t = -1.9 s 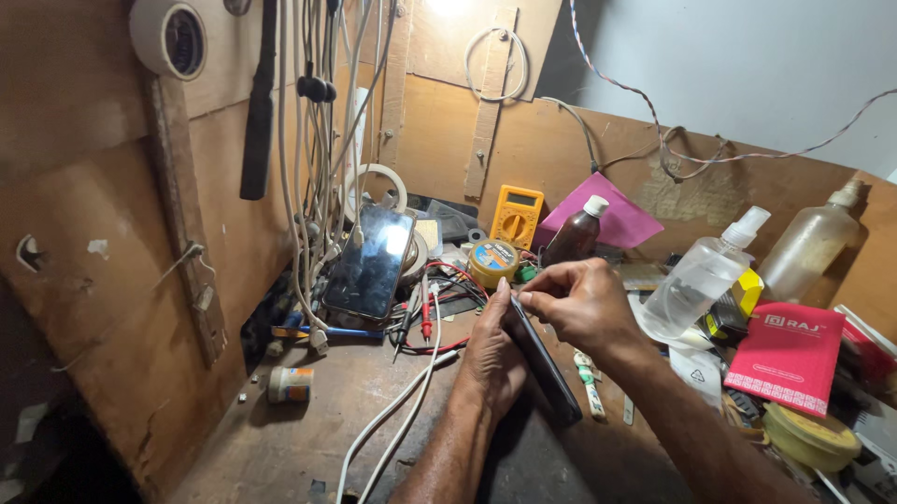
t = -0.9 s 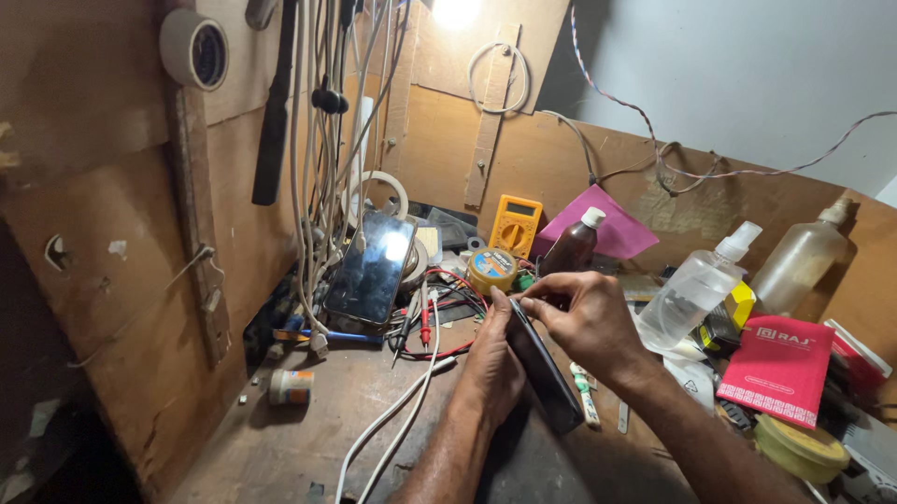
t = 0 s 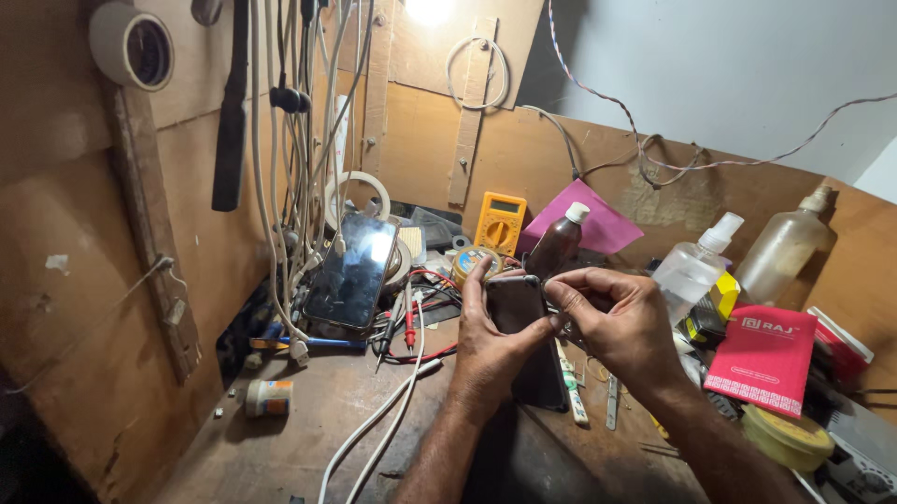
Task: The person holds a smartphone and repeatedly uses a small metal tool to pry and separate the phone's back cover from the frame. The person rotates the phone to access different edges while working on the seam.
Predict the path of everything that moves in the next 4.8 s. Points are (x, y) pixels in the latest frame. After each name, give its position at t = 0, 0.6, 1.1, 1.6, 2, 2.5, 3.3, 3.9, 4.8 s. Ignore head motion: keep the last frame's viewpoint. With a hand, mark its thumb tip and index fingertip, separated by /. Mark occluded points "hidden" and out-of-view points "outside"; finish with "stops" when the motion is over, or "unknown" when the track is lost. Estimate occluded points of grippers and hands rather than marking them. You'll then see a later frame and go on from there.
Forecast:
dark grey smartphone: (528, 346) (532, 300) (546, 306) (547, 305) (549, 308) (553, 305) (566, 316) stops
small flat metal pry tool: (544, 284) (567, 282) (586, 309) (584, 307) (578, 310) (586, 308) (586, 290) (579, 293) (629, 306)
left hand: (557, 320)/(494, 254) (563, 325)/(515, 263) (553, 341)/(533, 257) (557, 339)/(529, 257) (551, 336)/(538, 265) (558, 343)/(546, 255) (563, 358)/(555, 264) (565, 359)/(560, 272) (565, 364)/(557, 273)
right hand: (552, 287)/(548, 289) (578, 289)/(579, 287) (595, 318)/(587, 311) (594, 315)/(586, 307) (592, 316)/(577, 313) (598, 326)/(597, 301) (595, 296)/(586, 286) (590, 302)/(578, 301) (636, 293)/(620, 305)

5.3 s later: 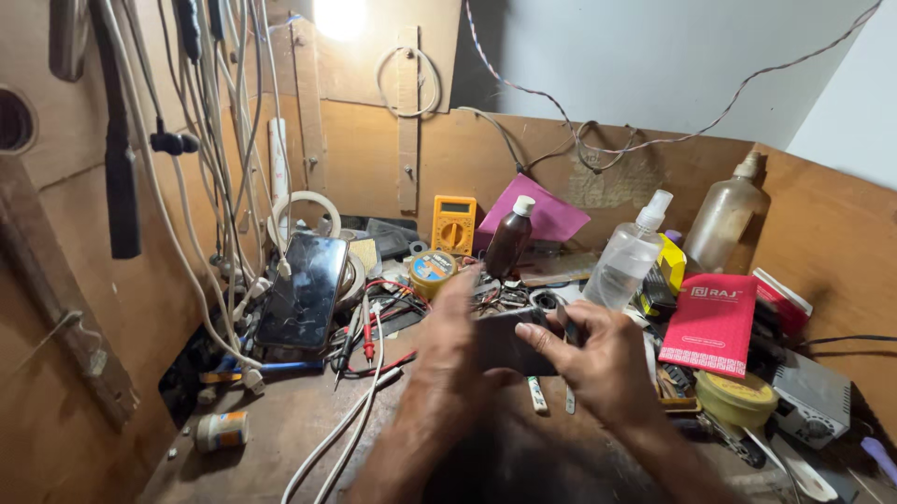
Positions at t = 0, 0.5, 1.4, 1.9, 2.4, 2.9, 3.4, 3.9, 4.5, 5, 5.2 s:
dark grey smartphone: (510, 343) (470, 333) (450, 334) stops
small flat metal pry tool: hidden hidden (483, 353) (480, 357) (477, 358) (479, 357) (474, 360) (508, 360) (487, 341) stops
left hand: (517, 376)/(473, 269) (460, 303)/(465, 310) (434, 298)/(457, 312) (434, 295)/(456, 307) (430, 299)/(451, 315) (435, 295)/(451, 311) (442, 299)/(454, 314) (453, 308)/(431, 305) (449, 309)/(417, 282) (435, 304)/(410, 295) (437, 307)/(411, 296)
right hand: (526, 332)/(552, 341) (490, 365)/(505, 341) (490, 356)/(489, 346) (483, 361)/(482, 349) (483, 361)/(483, 352) (486, 364)/(481, 358) (489, 378)/(483, 358) (511, 369)/(514, 355) (493, 348)/(490, 344) stops

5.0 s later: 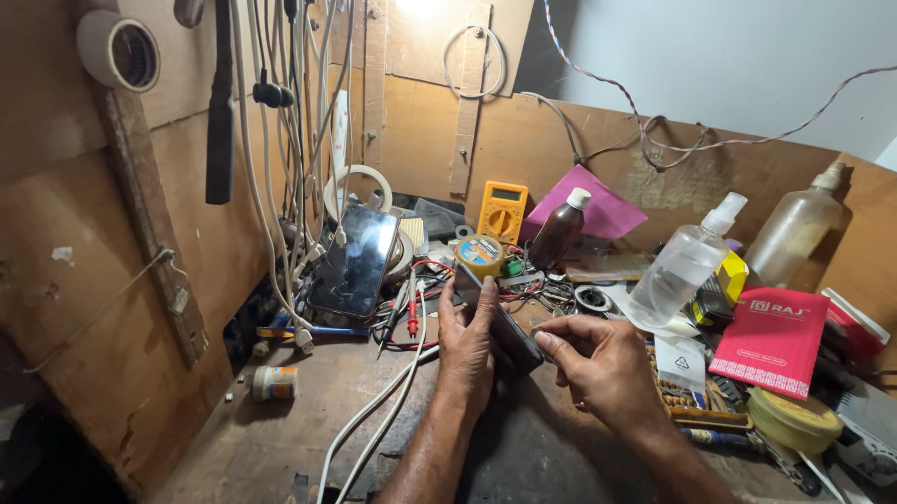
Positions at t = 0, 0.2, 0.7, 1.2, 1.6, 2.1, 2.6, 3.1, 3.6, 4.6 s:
small flat metal pry tool: (535, 333) (532, 333) (527, 334) (526, 334) (536, 332) (554, 323) (528, 313) (526, 313) (523, 313) (508, 312)
left hand: (489, 286)/(458, 275) (490, 289)/(460, 276) (490, 288)/(459, 277) (492, 288)/(459, 276) (494, 289)/(459, 278) (493, 291)/(463, 270) (489, 288)/(467, 268) (492, 288)/(471, 270) stops
right hand: (542, 338)/(534, 337) (537, 337)/(531, 332) (536, 348)/(527, 328) (543, 368)/(527, 331) (543, 337)/(540, 330) (565, 329)/(568, 313) (535, 317)/(532, 307) (531, 317)/(530, 307) (529, 316)/(527, 307) (522, 328)/(513, 313)

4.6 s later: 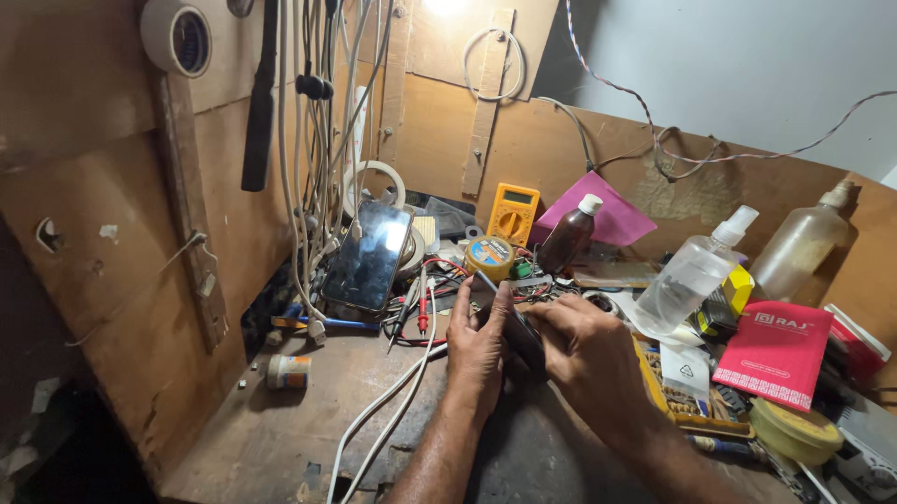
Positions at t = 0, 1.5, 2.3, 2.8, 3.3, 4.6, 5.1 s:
small flat metal pry tool: (521, 312) (519, 307) (514, 306) (524, 298) (520, 312) (582, 352) (581, 381)
left hand: (503, 291)/(486, 273) (492, 285)/(489, 273) (491, 285)/(488, 271) (487, 288)/(484, 274) (490, 286)/(486, 272) (467, 283)/(471, 277) (465, 282)/(478, 279)
right hand: (536, 329)/(526, 314) (524, 311)/(523, 298) (519, 308)/(517, 304) (533, 304)/(529, 296) (525, 316)/(521, 307) (526, 353)/(541, 334) (528, 364)/(535, 335)

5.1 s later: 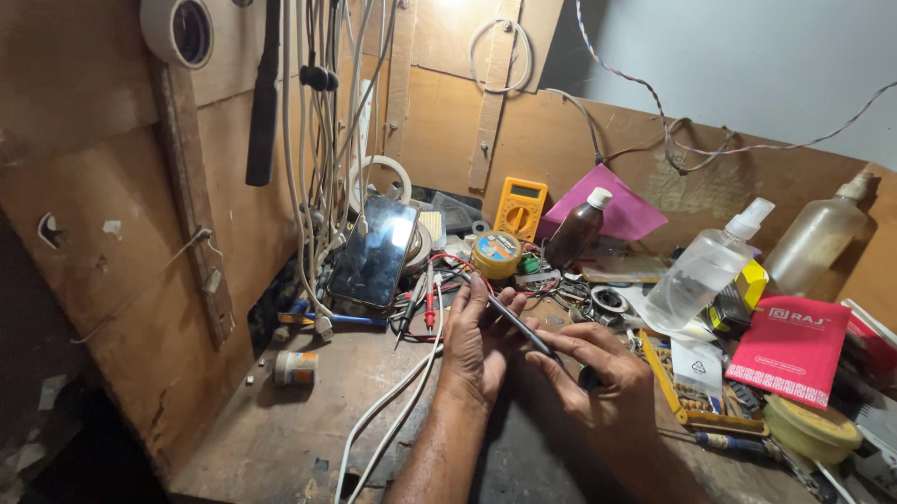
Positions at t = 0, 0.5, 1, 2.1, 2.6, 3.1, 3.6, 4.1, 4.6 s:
dark grey smartphone: (516, 322) (516, 322) (519, 328) (512, 323) (509, 329) (507, 323) (531, 336) (535, 343) (539, 339)
small flat metal pry tool: (590, 378) (579, 375) (567, 375) (599, 374) (589, 360) (581, 349) (574, 340) (569, 337) (562, 344)
left hand: (472, 278)/(484, 276) (475, 279)/(481, 277) (474, 281)/(484, 274) (456, 278)/(505, 288) (484, 275)/(500, 291) (493, 275)/(517, 272) (517, 286)/(506, 276) (527, 290)/(510, 279) (536, 292)/(518, 278)
right hand: (536, 361)/(543, 331) (531, 360)/(534, 327) (527, 360)/(523, 323) (550, 360)/(548, 337) (589, 325)/(551, 335) (545, 353)/(543, 339) (579, 347)/(580, 340) (568, 343)/(576, 333) (564, 345)/(570, 335)

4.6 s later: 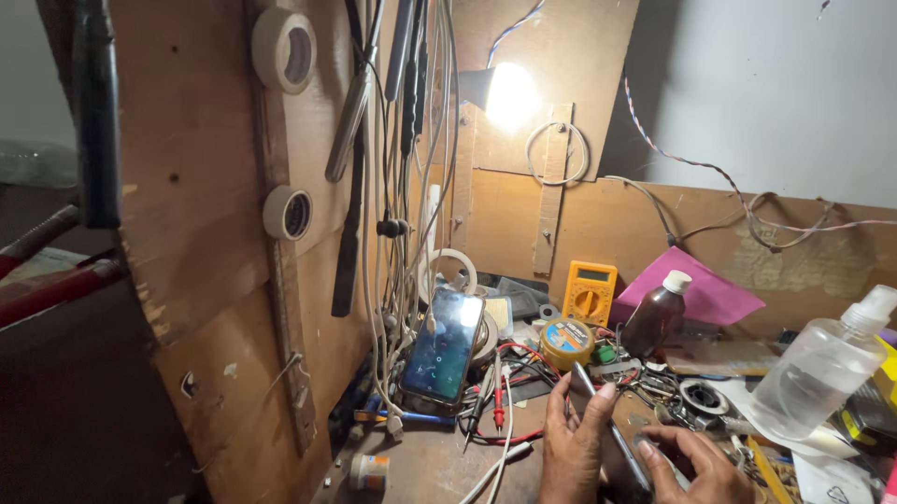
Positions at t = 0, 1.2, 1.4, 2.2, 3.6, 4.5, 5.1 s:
dark grey smartphone: (612, 441) (619, 435) (621, 438) (626, 448) (586, 409) (577, 410) (579, 411)
small flat metal pry tool: (641, 442) hidden hidden hidden (655, 432) (618, 438) (617, 439)
left hand: (604, 391)/(583, 370) (623, 402)/(586, 375) (600, 398)/(574, 377) (625, 401)/(578, 377) (579, 365)/(579, 350) (569, 373)/(574, 350) (570, 372)/(574, 353)
right hand: (643, 444)/(649, 432) (653, 417)/(660, 384) (572, 410)/(574, 365) (442, 419)/(434, 380) (661, 445)/(656, 430) (620, 445)/(617, 443) (620, 447)/(617, 441)

